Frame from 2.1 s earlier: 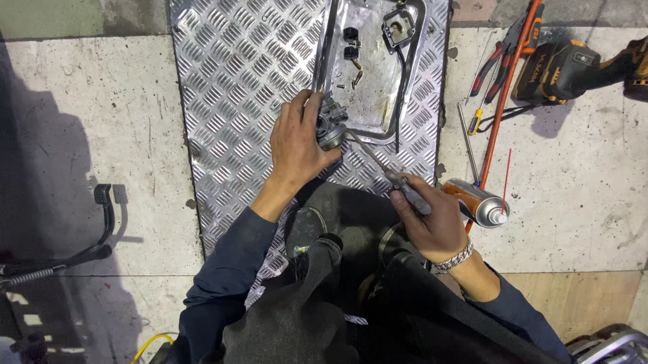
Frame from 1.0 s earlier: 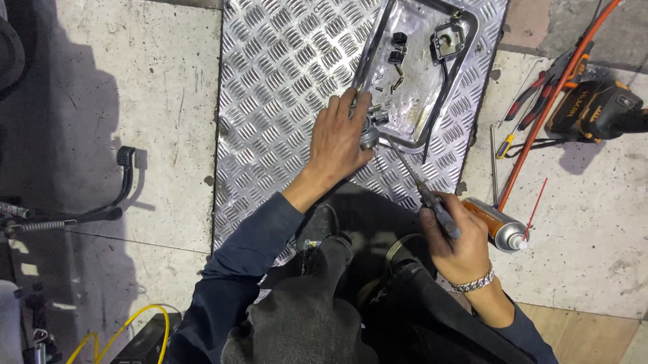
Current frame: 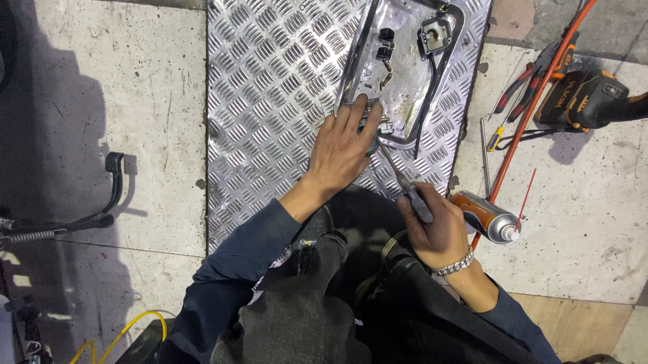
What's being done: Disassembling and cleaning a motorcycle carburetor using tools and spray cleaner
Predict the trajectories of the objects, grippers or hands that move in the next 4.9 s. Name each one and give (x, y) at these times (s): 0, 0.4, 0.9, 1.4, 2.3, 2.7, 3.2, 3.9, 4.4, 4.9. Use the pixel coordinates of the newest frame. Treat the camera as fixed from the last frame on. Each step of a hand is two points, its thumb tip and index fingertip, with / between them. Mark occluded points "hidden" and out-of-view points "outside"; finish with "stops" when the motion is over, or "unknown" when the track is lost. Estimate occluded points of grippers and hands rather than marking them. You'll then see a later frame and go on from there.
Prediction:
silver metal carburetor body: (372, 125) (348, 124) (348, 133) (399, 164) (408, 167) (389, 156) (351, 119) (352, 117) (345, 117) (345, 123)
metal air blow gun with orange hose: (409, 190) (440, 213) (458, 211) (441, 169) (460, 178) (460, 182) (441, 197) (433, 200) (437, 208) (436, 213)
left hand: (360, 156)/(379, 107) (349, 129)/(355, 121) (353, 145)/(355, 152) (388, 177)/(399, 189) (392, 192)/(389, 130) (405, 189)/(383, 122) (365, 145)/(338, 89) (365, 144)/(340, 88) (358, 145)/(332, 92) (339, 138)/(329, 98)
right hand: (400, 199)/(406, 188) (437, 227)/(438, 207) (451, 220)/(447, 201) (419, 185)/(432, 163) (437, 191)/(452, 173) (441, 188)/(451, 170) (429, 206)/(428, 198) (428, 210)/(428, 203) (434, 218)/(429, 201) (429, 224)/(426, 203)

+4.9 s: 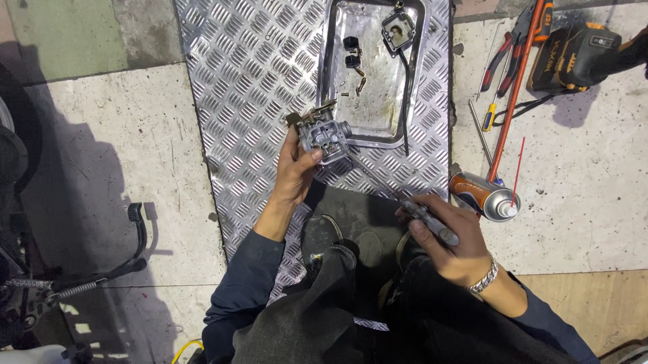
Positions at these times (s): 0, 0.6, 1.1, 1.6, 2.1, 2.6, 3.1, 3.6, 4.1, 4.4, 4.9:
silver metal carburetor body: (324, 138) (324, 136) (329, 134) (329, 139) (332, 145) (328, 143) (325, 139) (308, 141) (345, 149) (371, 156) (378, 165)
metal air blow gun with orange hose: (417, 211) (417, 213) (412, 216) (417, 219) (416, 221) (414, 221) (416, 222) (370, 250) stops
left hand: (319, 153)/(305, 117) (331, 155)/(307, 113) (335, 157)/(306, 112) (324, 160)/(306, 119) (326, 163)/(317, 122) (323, 160)/(311, 120) (312, 150)/(313, 132) (266, 133)/(329, 135) (312, 157)/(350, 145) (331, 158)/(387, 183) (375, 179)/(360, 150)
right hand: (411, 224)/(407, 203) (413, 221)/(411, 200) (410, 227)/(409, 208) (412, 231)/(407, 207) (414, 233)/(408, 216) (414, 233)/(410, 217) (417, 238)/(413, 213) (382, 263)/(375, 236) (353, 208)/(375, 139) (364, 194)/(394, 128) (379, 206)/(401, 142)

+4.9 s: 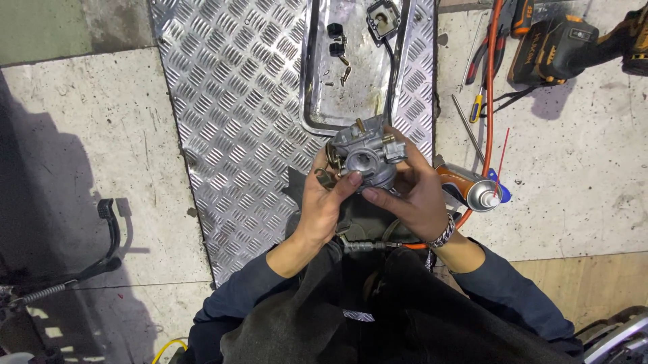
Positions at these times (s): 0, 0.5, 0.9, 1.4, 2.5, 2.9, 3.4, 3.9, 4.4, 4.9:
silver metal carburetor body: (364, 156) (336, 155) (322, 139) (313, 129) (318, 129) (335, 131) (322, 130) (326, 132) (327, 132) (337, 135)
orange spray can with red straw: (469, 187) (469, 187) (469, 181) (423, 204) (389, 193) (396, 205) (399, 209) (395, 202) (391, 199) (394, 211)
left hand: (363, 170)/(347, 140) (330, 158)/(322, 142) (308, 146)/(320, 139) (307, 136)/(278, 132) (324, 143)/(293, 120) (342, 155)/(307, 121) (319, 149)/(301, 126) (324, 147)/(300, 119) (336, 155)/(300, 121) (347, 148)/(311, 126)
right hand: (366, 198)/(388, 132) (407, 201)/(459, 160) (451, 186)/(505, 167) (397, 222)/(424, 176) (367, 205)/(376, 160) (376, 201)/(396, 159) (377, 210)/(400, 168) (371, 212)/(387, 168) (369, 207)/(380, 165) (370, 190)/(388, 149)

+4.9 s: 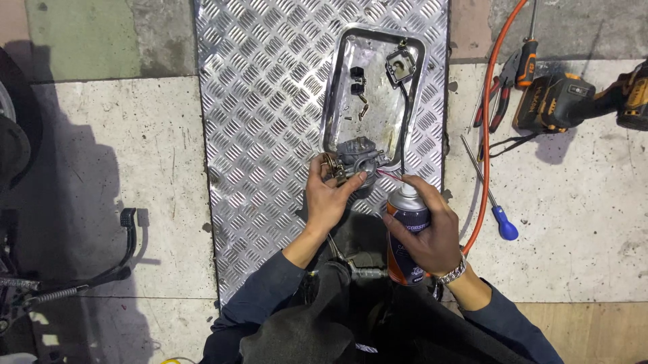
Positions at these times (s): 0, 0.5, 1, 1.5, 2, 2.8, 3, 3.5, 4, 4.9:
silver metal carburetor body: (355, 164) (354, 164) (356, 163) (361, 164) (369, 160) (371, 174) (372, 174) (371, 173) (371, 164) (328, 152)
orange spray can with red straw: (407, 236) (406, 235) (408, 236) (413, 235) (411, 233) (408, 240) (407, 240) (407, 238) (408, 234) (461, 206)
left hand: (364, 176)/(331, 155) (363, 178)/(331, 156) (370, 180)/(335, 155) (377, 188)/(333, 155) (381, 181)/(338, 156) (389, 194)/(340, 171) (388, 195)/(339, 173) (389, 196)/(340, 173) (390, 183)/(344, 164) (329, 161)/(310, 149)
right hand: (385, 216)/(403, 179) (384, 216)/(402, 179) (386, 221)/(408, 183) (400, 223)/(425, 187) (413, 220)/(443, 185) (413, 243)/(448, 213) (409, 243)/(444, 211) (403, 240)/(438, 210) (415, 223)/(445, 191) (452, 203)/(509, 183)

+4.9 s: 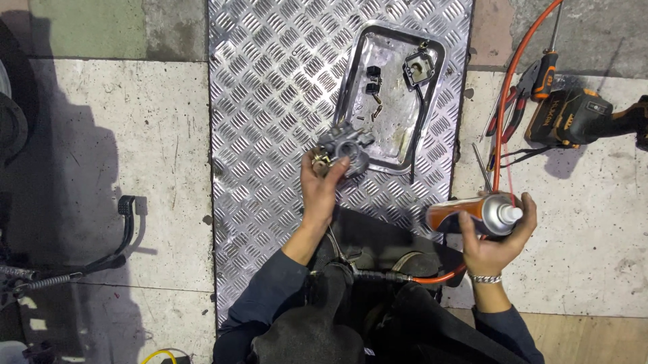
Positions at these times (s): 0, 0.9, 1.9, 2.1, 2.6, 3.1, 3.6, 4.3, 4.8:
silver metal carburetor body: (342, 152) (328, 155) (344, 161) (346, 158) (336, 152) (350, 161) (342, 161) (361, 169) (364, 171)
metal air blow gun with orange hose: (362, 273) (362, 273) (362, 273) (357, 267) (440, 243) (429, 226) (447, 229) (436, 228) (437, 234)
orange spray can with red straw: (472, 215) (563, 208) stops
left hand: (344, 162)/(322, 147) (320, 166)/(308, 155) (341, 175)/(323, 157) (336, 175)/(320, 159) (327, 170)/(311, 153) (355, 180)/(327, 154) (343, 187)/(320, 167) (375, 194)/(335, 160) (375, 197)/(335, 164)
right hand: (465, 213)/(526, 197) (375, 266)/(389, 219) (419, 262)/(433, 245) (357, 265)/(348, 251) (414, 254)/(423, 225) (406, 234)/(409, 214) (408, 233)/(412, 213) (417, 234)/(419, 219) (414, 233)/(415, 221)

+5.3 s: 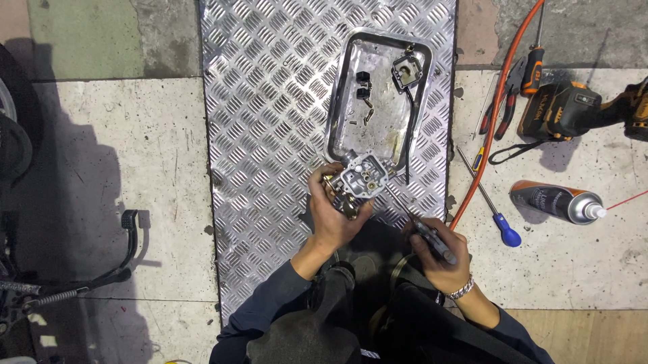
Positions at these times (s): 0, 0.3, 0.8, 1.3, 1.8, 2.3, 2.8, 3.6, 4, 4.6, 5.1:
silver metal carburetor body: (359, 180) (362, 189) (361, 184) (348, 174) (355, 176) (343, 173) (356, 185) (360, 187) (352, 186) (346, 176) (348, 178)
metal air blow gun with orange hose: (426, 233) (428, 241) (424, 238) (418, 228) (422, 227) (445, 248) (452, 240) (460, 221) (470, 227) (464, 238) (454, 245)
left hand: (370, 202)/(329, 173) (377, 212)/(334, 181) (372, 208)/(332, 178) (349, 188)/(333, 159) (351, 190)/(342, 162) (336, 187)/(344, 181) (358, 202)/(352, 187) (358, 203)/(360, 199) (357, 208)/(329, 163) (341, 194)/(339, 172) (339, 187)/(342, 177)
right hand: (410, 236)/(410, 226) (409, 244)/(411, 229) (405, 243)/(406, 224) (406, 233)/(410, 218) (412, 231)/(412, 224) (441, 258)/(432, 238) (443, 247)/(439, 232) (448, 228)/(438, 209) (460, 232)/(453, 217) (457, 245)/(452, 230) (444, 251)/(441, 234)

